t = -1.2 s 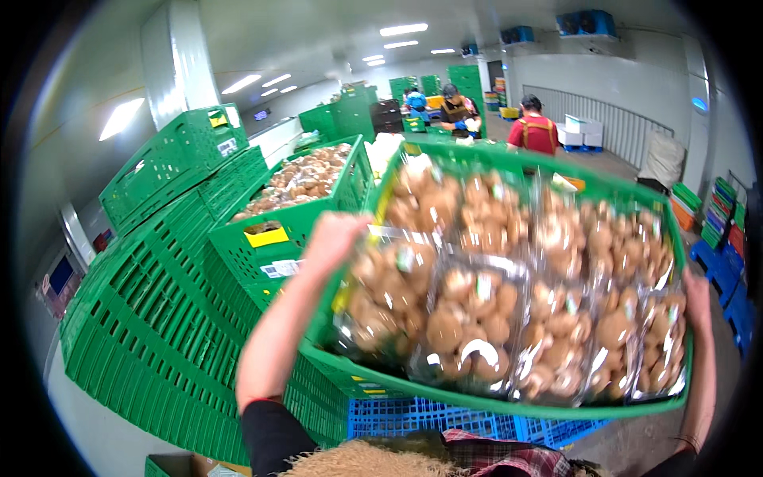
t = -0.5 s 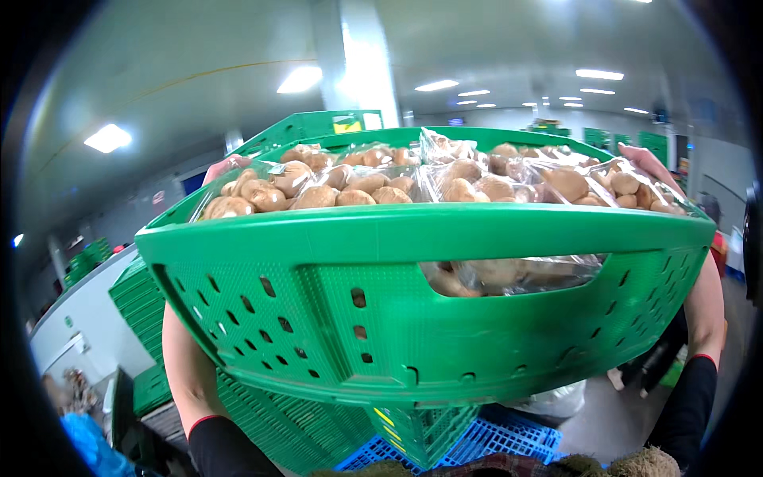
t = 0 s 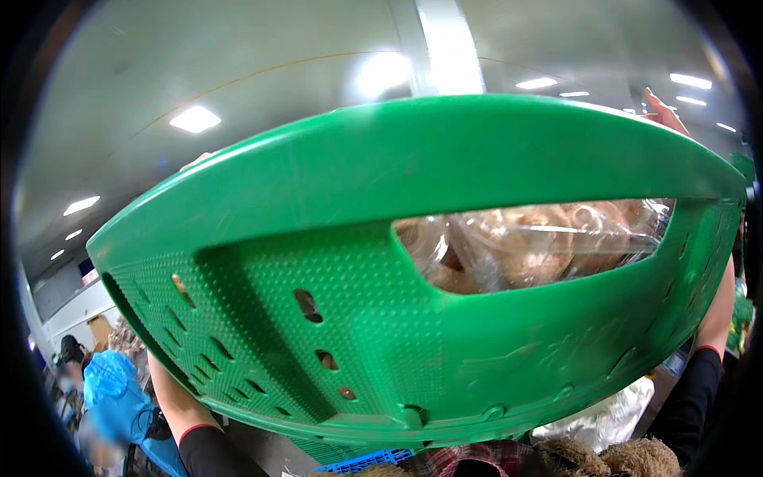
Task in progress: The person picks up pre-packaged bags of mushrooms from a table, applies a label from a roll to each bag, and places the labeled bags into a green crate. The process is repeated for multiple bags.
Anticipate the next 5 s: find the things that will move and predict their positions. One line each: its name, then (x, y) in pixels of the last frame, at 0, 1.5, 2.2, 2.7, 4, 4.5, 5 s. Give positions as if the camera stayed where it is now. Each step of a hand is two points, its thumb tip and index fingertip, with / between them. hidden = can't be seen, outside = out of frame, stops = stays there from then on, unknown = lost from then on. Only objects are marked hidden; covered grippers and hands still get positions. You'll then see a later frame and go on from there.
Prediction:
green crate of packaged mushrooms: (423, 268) (490, 245) (566, 172) (556, 191) hidden hidden hidden
left hand: (212, 195)/(224, 201) (350, 287)/(320, 282) (225, 245)/(213, 230) (280, 236)/(269, 238) outside outside (195, 471)/outside
right hand: (626, 137)/(610, 141) (541, 253)/(522, 252) (598, 144)/(584, 140) (595, 170)/(584, 184) (413, 472)/(420, 475) (291, 472)/(303, 471) (236, 426)/(247, 428)

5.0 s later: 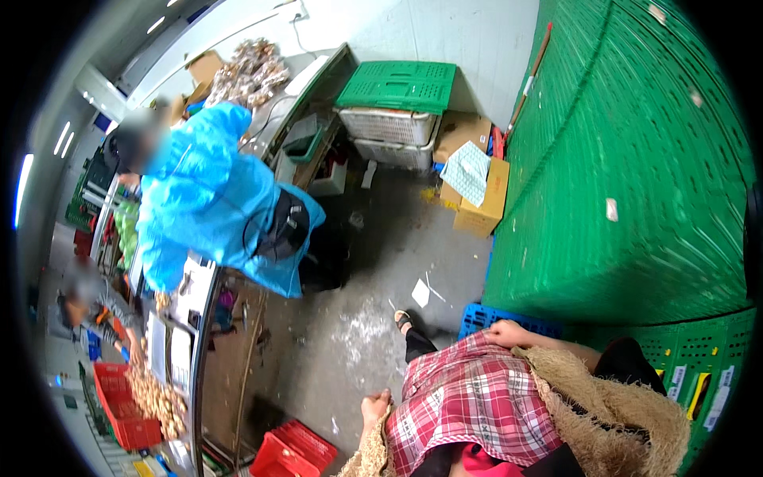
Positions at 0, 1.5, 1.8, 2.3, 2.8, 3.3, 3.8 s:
left hand: (386, 388)/(388, 397) (488, 105)/(491, 97) (607, 55)/(609, 26) unknown
right hand: (483, 335)/(491, 336) (549, 154)/(565, 155) unknown

